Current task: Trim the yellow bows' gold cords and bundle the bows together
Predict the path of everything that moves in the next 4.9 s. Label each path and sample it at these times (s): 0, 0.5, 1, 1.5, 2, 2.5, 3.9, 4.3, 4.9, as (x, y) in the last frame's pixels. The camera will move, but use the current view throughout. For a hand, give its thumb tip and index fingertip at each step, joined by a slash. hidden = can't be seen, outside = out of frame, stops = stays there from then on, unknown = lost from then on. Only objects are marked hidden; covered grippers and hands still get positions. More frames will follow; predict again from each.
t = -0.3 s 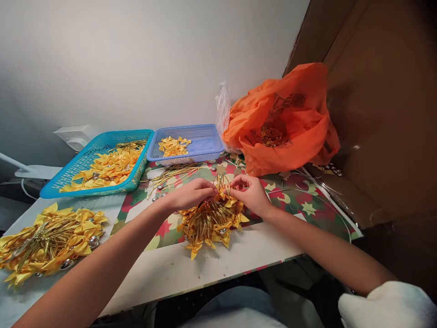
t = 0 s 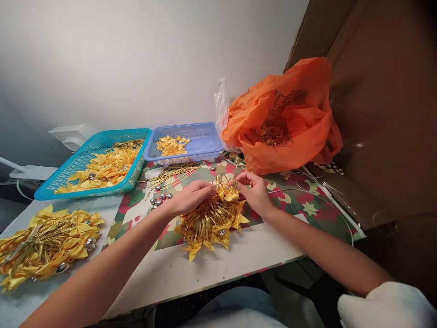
bunch of yellow bows with gold cords and white tie: (212, 219) (212, 218) (211, 218) (211, 219) (212, 220) (212, 219) (181, 206) (182, 194) (167, 186)
left hand: (216, 190)/(205, 197) (215, 189)/(204, 195) (214, 190)/(202, 196) (215, 190)/(203, 196) (215, 190)/(203, 197) (214, 190)/(208, 200) (115, 173)/(118, 173) (96, 165)/(102, 166) (74, 148)/(79, 145)
right hand: (229, 182)/(233, 185) (231, 175)/(229, 186) (221, 190)/(222, 193) (220, 186)/(218, 188) (217, 191)/(214, 188) (221, 186)/(224, 188) (233, 141)/(248, 149) (221, 137)/(238, 144) (221, 118)/(237, 128)

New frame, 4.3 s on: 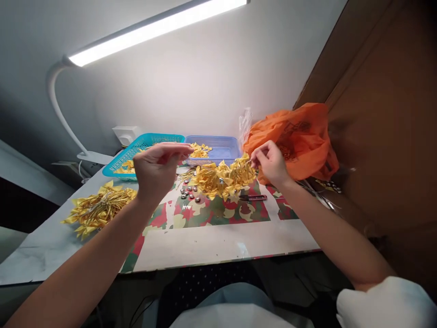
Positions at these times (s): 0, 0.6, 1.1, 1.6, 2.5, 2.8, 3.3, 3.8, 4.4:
bunch of yellow bows with gold cords and white tie: (223, 178) (218, 169) (224, 187) (223, 187) (216, 186) (213, 191) (204, 190) (213, 184) (222, 195)
left hand: (182, 150)/(189, 151) (175, 139)/(186, 137) (201, 149)/(211, 149) (224, 156)/(229, 152) (206, 134)/(204, 133) (197, 148)/(197, 148) (196, 158)/(197, 156) (218, 148)/(216, 146) (223, 157)/(227, 156)
right hand: (252, 145)/(260, 152) (257, 134)/(264, 140) (239, 137)/(244, 141) (224, 133)/(226, 137) unknown

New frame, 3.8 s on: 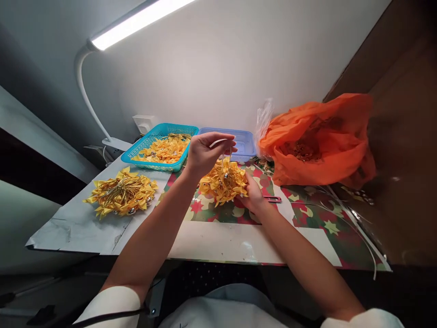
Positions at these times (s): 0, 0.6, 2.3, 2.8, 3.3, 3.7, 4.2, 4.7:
bunch of yellow bows with gold cords and white tie: (224, 180) (232, 193) (233, 177) (236, 182) (239, 188) (241, 193) (242, 204) (243, 202)
left hand: (232, 142)/(230, 139) (236, 152)/(241, 151) (196, 170)/(221, 165) (197, 184)/(218, 170) (192, 212)/(203, 195) (77, 213)/(83, 208) (122, 185)/(121, 180) (117, 187)/(124, 189)
right hand: (242, 171)/(231, 173) (235, 178)/(236, 184) (251, 147)/(241, 150) unknown

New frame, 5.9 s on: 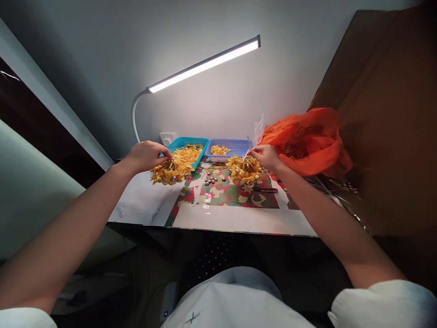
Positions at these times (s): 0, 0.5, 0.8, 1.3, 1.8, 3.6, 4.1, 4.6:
bunch of yellow bows with gold cords and white tie: (244, 169) (250, 176) (249, 177) (243, 178) hidden (268, 143) (258, 161) (238, 175)
tied bundle of yellow bows with gold cords: (171, 169) (169, 174) (169, 174) (165, 180) (161, 183) (156, 187) stops
left hand: (167, 158)/(170, 160) (165, 162)/(165, 162) (164, 164)/(165, 165) (164, 169)/(164, 172) (158, 173)/(158, 177) (243, 146)/(249, 139) (238, 158)/(246, 156) unknown
right hand: (248, 152)/(246, 156) (250, 155)/(249, 160) (249, 157)/(248, 161) (241, 158)/(244, 163) unknown

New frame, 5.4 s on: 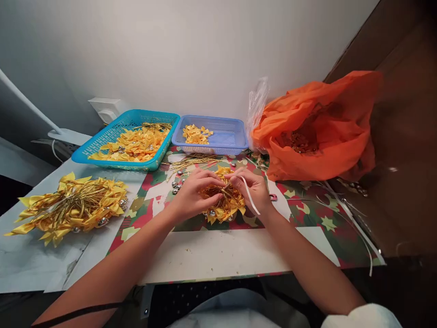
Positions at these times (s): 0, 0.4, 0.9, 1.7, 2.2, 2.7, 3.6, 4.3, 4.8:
left hand: (224, 194)/(228, 189) (223, 191)/(226, 190) (220, 189)/(220, 192) (216, 188)/(217, 192) (217, 195)/(220, 200) (219, 196)/(221, 198) (221, 219)/(222, 222) (218, 196)/(215, 201) (221, 193)/(221, 190)

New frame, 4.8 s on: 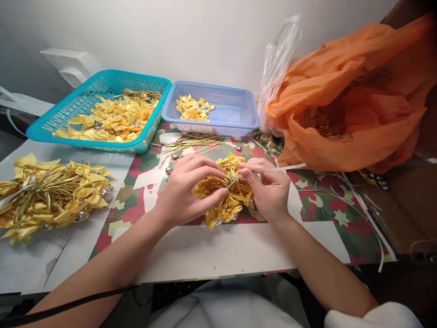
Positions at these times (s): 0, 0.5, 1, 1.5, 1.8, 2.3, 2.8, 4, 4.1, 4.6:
left hand: (226, 187)/(225, 182) (226, 167)/(230, 180) (224, 169)/(218, 188) (236, 189)/(227, 203) (230, 173)/(225, 190) (229, 173)/(226, 184) (226, 173)/(226, 180) (227, 192)/(236, 195) (226, 190)/(235, 194) (224, 185)/(227, 190)
right hand: (241, 168)/(234, 167) (236, 174)/(240, 173) (222, 199)/(217, 199) (228, 175)/(226, 182) (236, 172)/(234, 177) (225, 178)/(232, 185) (227, 185)/(223, 192) (234, 182)/(220, 176) (235, 185)/(220, 178) (238, 171)/(236, 168)

